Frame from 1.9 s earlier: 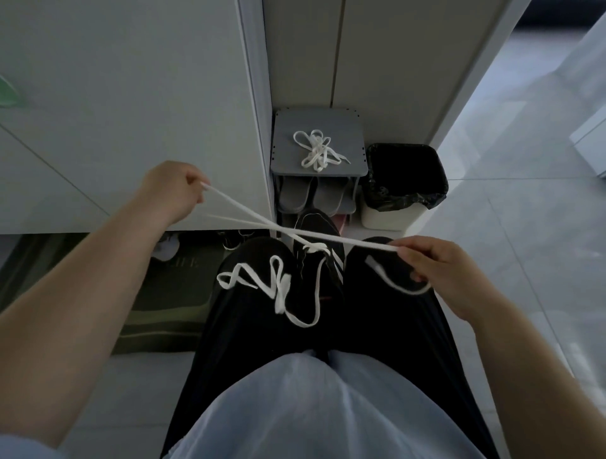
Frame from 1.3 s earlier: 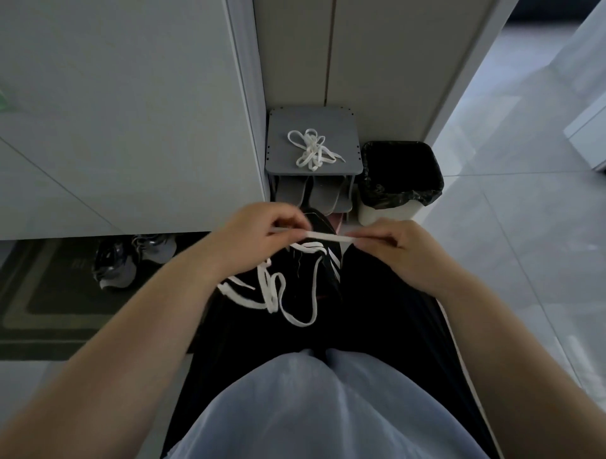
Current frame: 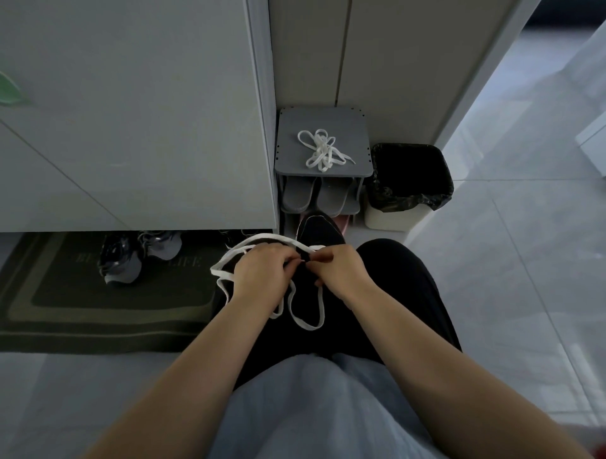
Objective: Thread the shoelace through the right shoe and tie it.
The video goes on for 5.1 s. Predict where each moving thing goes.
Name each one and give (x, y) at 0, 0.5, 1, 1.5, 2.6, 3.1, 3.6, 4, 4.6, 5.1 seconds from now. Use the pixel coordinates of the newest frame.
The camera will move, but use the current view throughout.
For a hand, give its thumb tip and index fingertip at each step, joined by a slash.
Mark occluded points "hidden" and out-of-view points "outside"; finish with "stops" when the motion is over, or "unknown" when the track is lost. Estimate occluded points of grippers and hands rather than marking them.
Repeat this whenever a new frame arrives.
white flat shoelace: (295, 260) (298, 260) (299, 261) (314, 258) (320, 259) (305, 261) (330, 257) (330, 257) (330, 262) (316, 259)
left hand: (299, 254)/(300, 252) (300, 255)/(302, 256) (298, 253)/(301, 245) (310, 241)/(308, 241) (251, 219)/(262, 219) (260, 228)/(262, 231) (307, 252)/(300, 242) (319, 287)/(303, 257) (311, 308)/(310, 268) (238, 233)/(242, 218)
right hand: (308, 263)/(306, 259) (315, 262)/(305, 259) (312, 259)/(308, 258) (440, 210)/(442, 210) (497, 262)/(486, 267) (313, 259)/(318, 260) (489, 243)/(481, 249) (521, 208)/(510, 221) (422, 245)/(428, 223) (351, 259)/(343, 247)

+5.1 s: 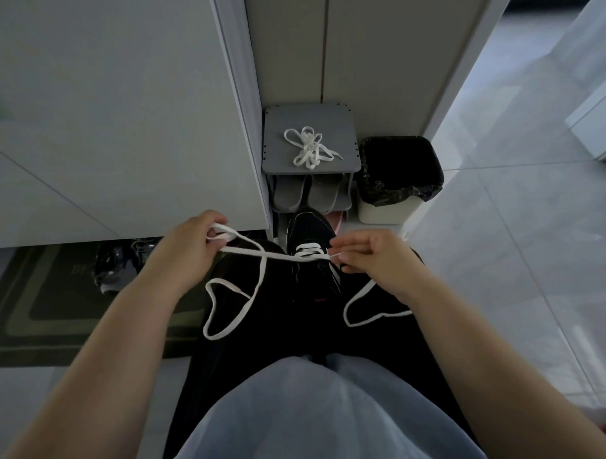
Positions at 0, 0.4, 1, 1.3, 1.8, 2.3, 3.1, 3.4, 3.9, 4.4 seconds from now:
white flat shoelace: (303, 258) (310, 255) (313, 254) (312, 255) (306, 259) (315, 260) (314, 260) (316, 258) (297, 265) (310, 259)
left hand: (224, 237)/(227, 221) (314, 266)/(317, 256) (318, 261)/(317, 252) (317, 260)/(317, 253) (284, 262)/(284, 267) (313, 263)/(310, 254) (303, 258)/(302, 261) (312, 266)/(308, 261) (255, 226)/(257, 238) (312, 267)/(311, 268)
right hand: (338, 256)/(329, 244) (333, 258)/(324, 248) (326, 252)/(331, 248) (325, 254)/(330, 250) (326, 251)/(330, 255) (400, 217)/(382, 214) (392, 227)/(386, 243) (406, 219)/(390, 233) (338, 252)/(345, 262) (354, 253)/(354, 262)

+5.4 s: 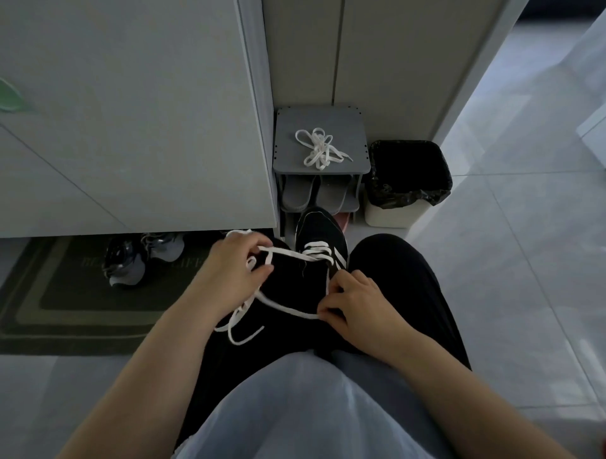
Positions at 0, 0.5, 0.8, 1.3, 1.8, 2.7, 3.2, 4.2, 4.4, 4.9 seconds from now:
white flat shoelace: (284, 270) (271, 277) (271, 268) (302, 250) (303, 254) (301, 264) (297, 268) (300, 268) (300, 268) (307, 264)
left hand: (272, 261)/(274, 244) (276, 235)/(272, 241) (302, 181)/(331, 185) (195, 171)/(212, 158) (171, 202)/(198, 199) (302, 241)/(300, 251) (298, 257)/(295, 260) (300, 255)/(297, 254) (299, 255)/(302, 253) (296, 245)/(295, 249)
right hand: (317, 310)/(317, 315) (308, 319)/(306, 303) (237, 250)/(242, 217) (377, 238)/(365, 237) (397, 263)/(378, 256) (315, 246)/(313, 246) (301, 267)/(300, 271) (309, 264)/(309, 268) (310, 266)/(302, 262) (463, 198)/(468, 204)

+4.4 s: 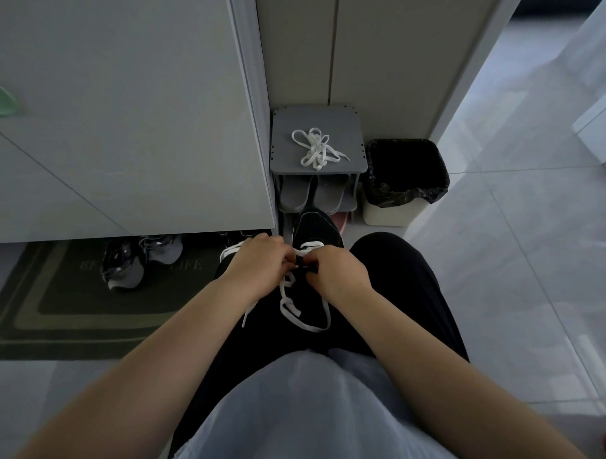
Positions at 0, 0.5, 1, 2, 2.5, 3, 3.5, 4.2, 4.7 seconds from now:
white flat shoelace: (298, 268) (305, 264) (297, 263) (304, 263) (313, 263) (325, 263) (327, 266) (314, 262) (318, 260)
left hand: (297, 255)/(300, 253) (294, 245)/(293, 249) (297, 211)/(311, 212) (282, 243)/(285, 241) (290, 238)/(280, 250) (304, 260)/(299, 249) (306, 327)/(304, 325) (289, 263)/(298, 257) (331, 272)/(324, 259)
right hand: (308, 266)/(300, 262) (459, 195)/(464, 201) (314, 258)/(311, 249) (326, 270)/(323, 253) (340, 260)/(344, 264) (385, 258)/(384, 238) (378, 278)/(370, 268) (338, 260)/(334, 248) (338, 266)/(340, 255)

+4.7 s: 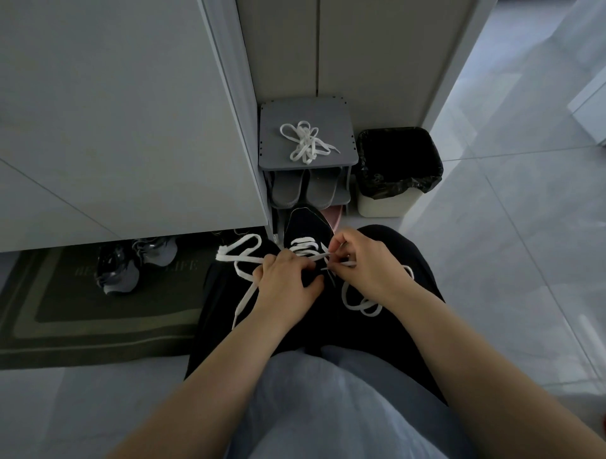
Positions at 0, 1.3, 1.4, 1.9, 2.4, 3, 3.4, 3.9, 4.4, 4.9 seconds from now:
white flat shoelace: (308, 257) (305, 260) (307, 260) (296, 259) (303, 258) (299, 262) (290, 266) (273, 280) (270, 280) (264, 281)
left hand: (322, 269)/(315, 256) (304, 279)/(300, 276) (301, 275)/(294, 265) (195, 205)/(210, 208) (313, 281)/(311, 268) (260, 240)/(274, 258) (280, 285)/(266, 296) (266, 322)/(244, 339) (266, 270)/(257, 272) (244, 253)/(233, 239)
right hand: (328, 263)/(330, 252) (377, 229)/(365, 227) (381, 220)/(373, 217) (399, 208)/(394, 205) (365, 222)/(362, 235) (350, 235)/(352, 243) (325, 266)/(325, 252) (299, 305)/(293, 301) (283, 295)/(276, 284) (284, 285)/(275, 296)

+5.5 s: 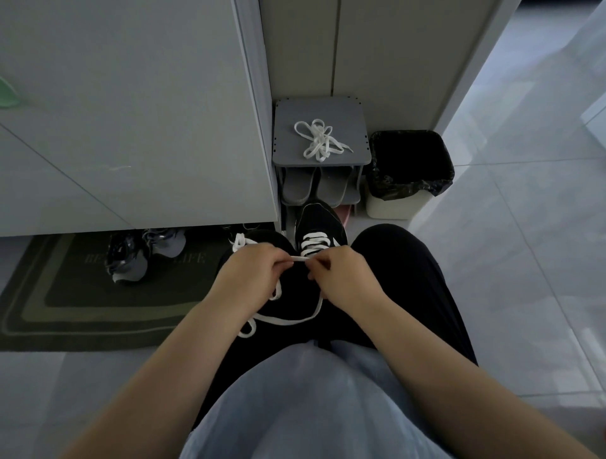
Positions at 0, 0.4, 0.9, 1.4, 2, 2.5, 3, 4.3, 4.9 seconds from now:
white flat shoelace: (294, 267) (295, 265) (297, 266) (301, 266) (312, 266) (299, 267) (296, 268) (312, 268) (326, 265)
left hand: (291, 257)/(294, 261) (298, 263)/(298, 261) (303, 263)/(297, 264) (294, 268)/(302, 263) (301, 249)/(299, 249) (263, 217)/(274, 221) (247, 208)/(251, 201) (296, 252)/(300, 240) (326, 279)/(317, 260)
right hand: (309, 257)/(308, 271) (305, 272)/(294, 278) (308, 271)/(295, 273) (313, 275)/(302, 272) (426, 207)/(428, 207) (364, 270)/(361, 270) (329, 259)/(327, 254) (320, 269)/(320, 265) (405, 237)/(407, 229)

